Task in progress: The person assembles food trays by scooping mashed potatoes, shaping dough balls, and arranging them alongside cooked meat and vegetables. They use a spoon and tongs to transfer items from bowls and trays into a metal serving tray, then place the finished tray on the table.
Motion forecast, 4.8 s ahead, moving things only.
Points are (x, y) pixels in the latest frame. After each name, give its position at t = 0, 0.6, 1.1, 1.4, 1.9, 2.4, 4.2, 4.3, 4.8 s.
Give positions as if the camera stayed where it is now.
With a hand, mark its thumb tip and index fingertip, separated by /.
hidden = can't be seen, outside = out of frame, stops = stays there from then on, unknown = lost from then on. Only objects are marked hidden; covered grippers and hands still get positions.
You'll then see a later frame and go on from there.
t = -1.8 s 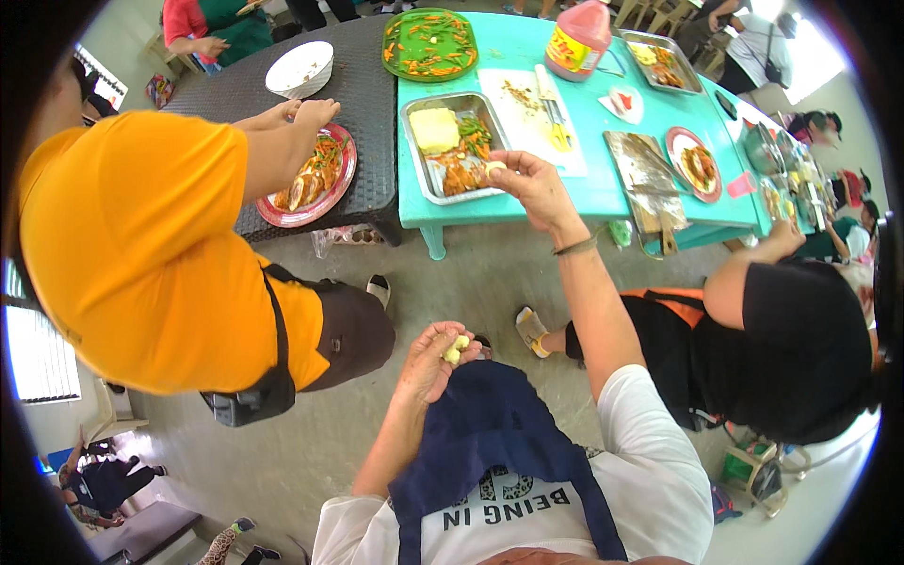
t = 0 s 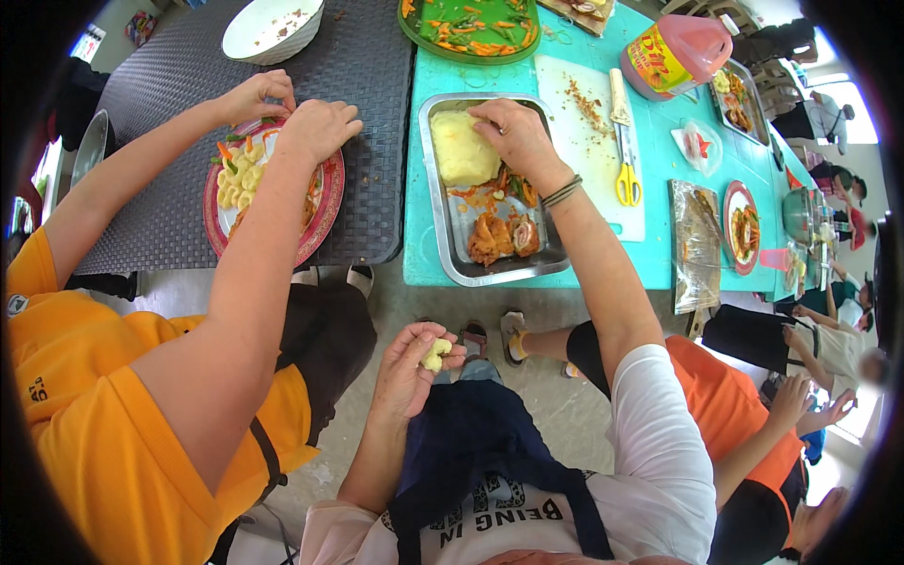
small mashed potato ball: hidden (436, 340) (438, 348) (433, 337) (441, 284) (473, 282) (479, 311) (483, 314) (466, 292)
right hand: (480, 127)/(474, 112) (474, 124)/(468, 107) (473, 118)/(467, 110) (480, 114)/(476, 102) (444, 305)/(444, 259) (467, 286)/(467, 264) (485, 317)/(484, 302) (487, 320)/(487, 308) (600, 194)/(596, 187)

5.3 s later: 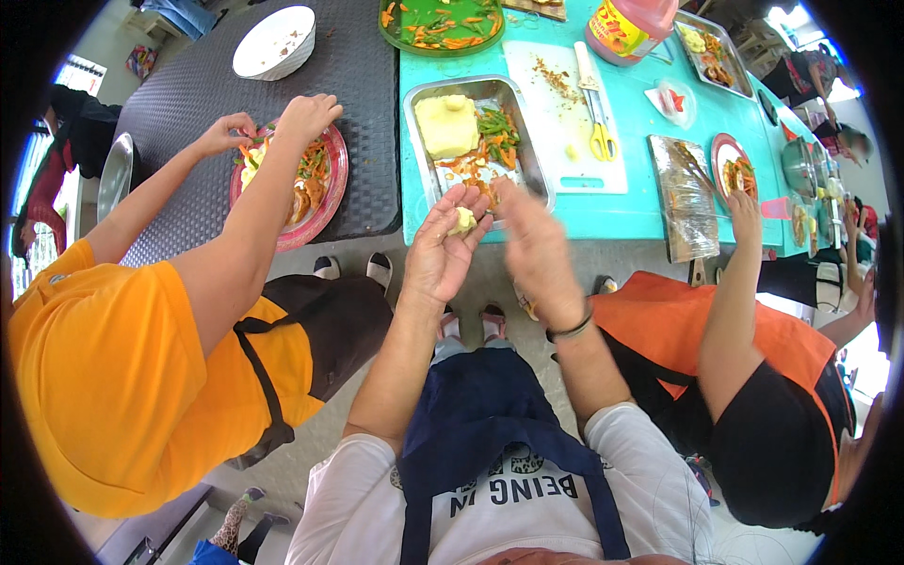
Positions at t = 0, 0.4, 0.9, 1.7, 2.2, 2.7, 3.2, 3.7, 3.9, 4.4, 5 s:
small mashed potato ball: (462, 220) (464, 227) (480, 208) hidden hidden (468, 267) (475, 261) (479, 252) (458, 262) (456, 260) (487, 135)
left hand: (455, 209)/(466, 189) (425, 204)/(466, 187) (418, 208)/(454, 196) (408, 230)/(466, 197) (399, 247)/(452, 213) (400, 238)/(457, 203) (398, 235)/(454, 195) (408, 224)/(456, 187) (388, 209)/(425, 172) (387, 208)/(415, 170) (386, 197)/(401, 179)
right hand: (508, 208)/(506, 179) (458, 242)/(461, 198) (492, 205)/(472, 185) (428, 225)/(435, 164) (435, 233)/(439, 181) (452, 234)/(451, 184) (464, 222)/(461, 176) (485, 196)/(466, 161) (472, 240)/(448, 193) (467, 242)/(458, 209) (479, 149)/(472, 129)

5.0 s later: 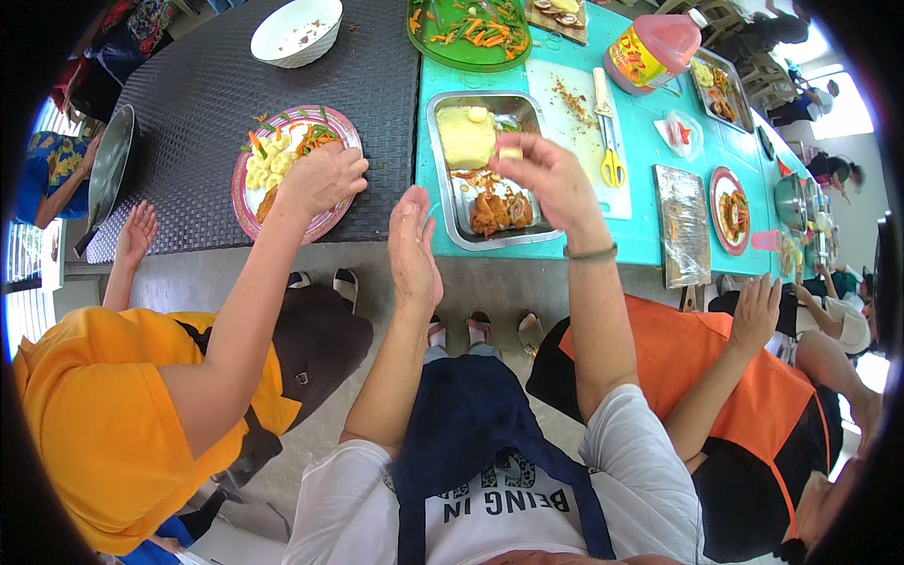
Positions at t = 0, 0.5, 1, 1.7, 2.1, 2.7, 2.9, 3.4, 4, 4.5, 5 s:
small mashed potato ball: (510, 153) (459, 114) (451, 119) stops
left hand: (403, 205)/(415, 187) (420, 231)/(418, 215) (420, 228)/(417, 212) (426, 151)/(420, 139) (442, 132)/(436, 118) (448, 131)/(440, 112) (452, 130)/(442, 114) (451, 135)/(442, 117) (452, 134)/(444, 116) (451, 135)/(441, 110) (446, 162)/(435, 143)
right hand: (502, 166)/(495, 145) (459, 122)/(450, 105) (453, 126)/(447, 114) (460, 125)/(446, 117) (462, 124)/(442, 106) (479, 126)/(471, 107) (480, 128)/(473, 110) (477, 133)/(474, 117) (477, 132)/(472, 115) (490, 119)/(490, 101) (581, 182)/(582, 170)

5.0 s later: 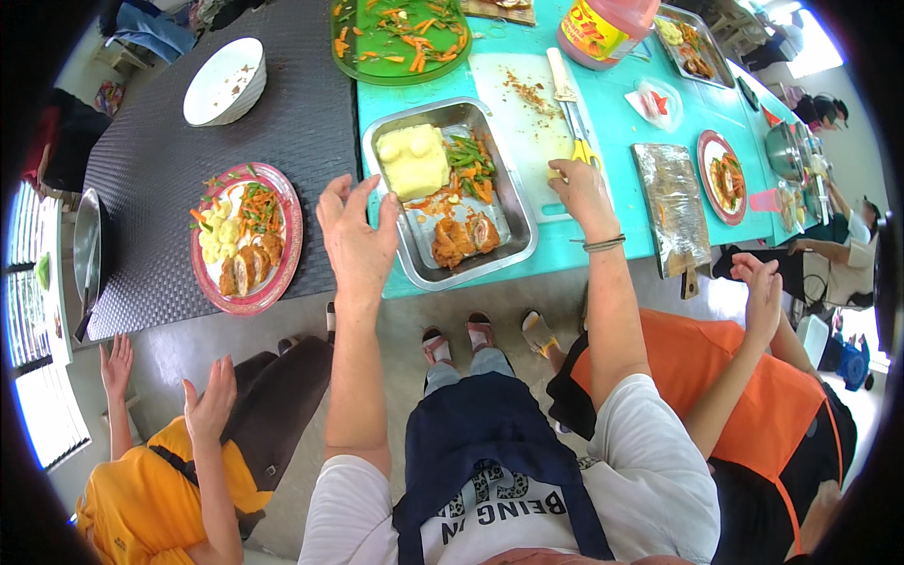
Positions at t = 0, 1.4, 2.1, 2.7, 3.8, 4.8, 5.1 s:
small scrap of potato: (555, 174) outside outside hidden hidden hidden hidden
left hand: (391, 199)/(376, 180) outside outside outside outside outside outside
right hand: (555, 181)/(555, 167) outside outside outside outside outside outside

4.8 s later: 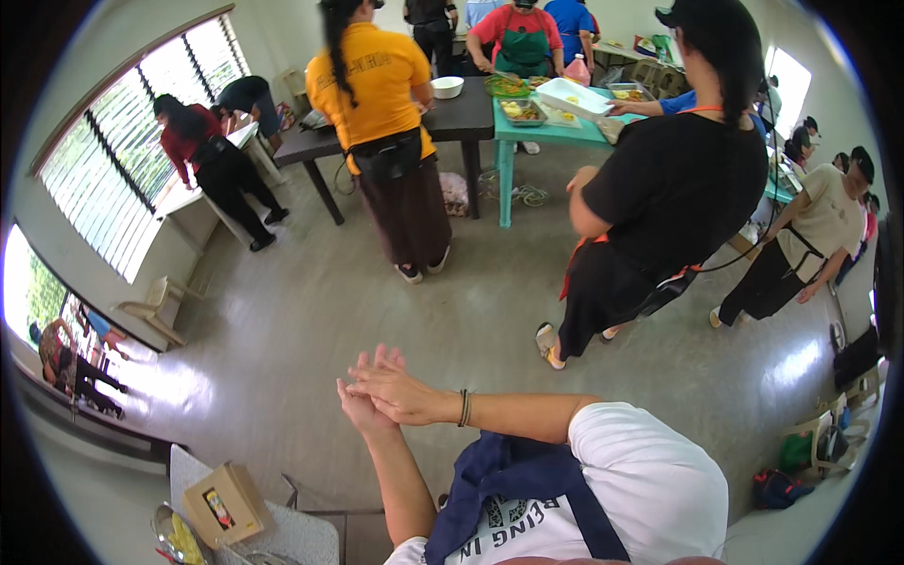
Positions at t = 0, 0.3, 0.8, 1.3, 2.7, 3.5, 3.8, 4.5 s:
larger mashed potato ball: hidden hidden hidden (470, 148) (501, 104) (497, 107) (497, 106) (514, 104)
left hand: (341, 377)/(365, 350) (399, 279)/(423, 258) (413, 171)/(434, 170) (449, 136)/(469, 139) (490, 92)/(496, 99) (488, 96)/(491, 100) (480, 90)/(488, 94) unknown
right hand: (366, 396)/(350, 379) (413, 267)/(407, 250) (429, 164)/(431, 157) (467, 125)/(471, 121) unknown

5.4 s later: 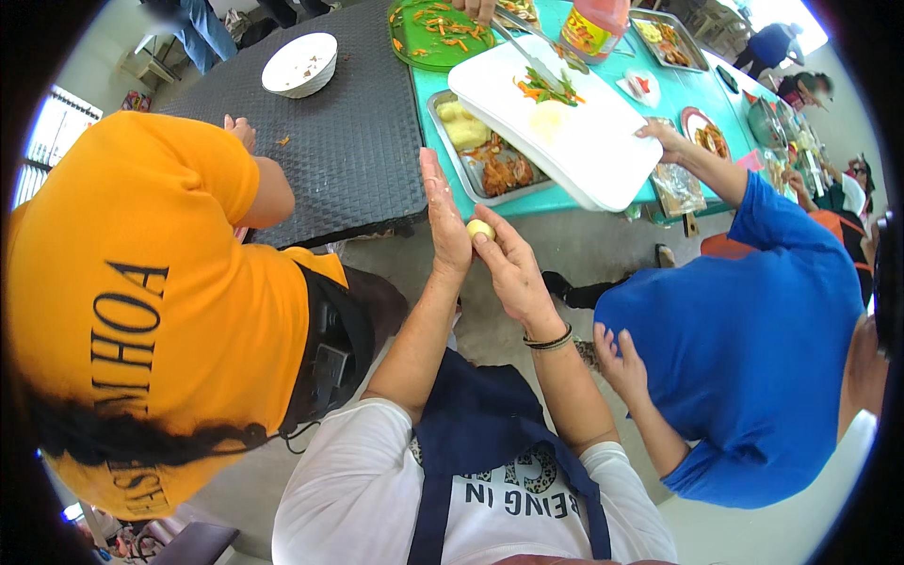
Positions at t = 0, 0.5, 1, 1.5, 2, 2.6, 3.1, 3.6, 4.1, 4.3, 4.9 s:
larger mashed potato ball: (479, 230) (455, 149) (483, 83) (458, 91) (458, 103) stops
left hand: (424, 180)/(424, 148) (398, 117)/(401, 114) (430, 125)/(423, 116) (446, 122)/(439, 110) (449, 124)/(444, 114) (444, 114)/(442, 108) (448, 109)/(444, 109) (451, 111)/(447, 106) (448, 108)/(445, 104) (447, 120)/(441, 111) (449, 126)/(440, 114)
right hand: (478, 234)/(475, 210) (462, 148)/(453, 142) (480, 85)/(489, 78) (459, 99)/(457, 84) (461, 111)/(456, 97) (462, 114)/(454, 101) (463, 109)/(468, 101) (462, 115)/(466, 99) (471, 111)/(474, 98) (476, 121)/(481, 110) (468, 119)/(477, 113)

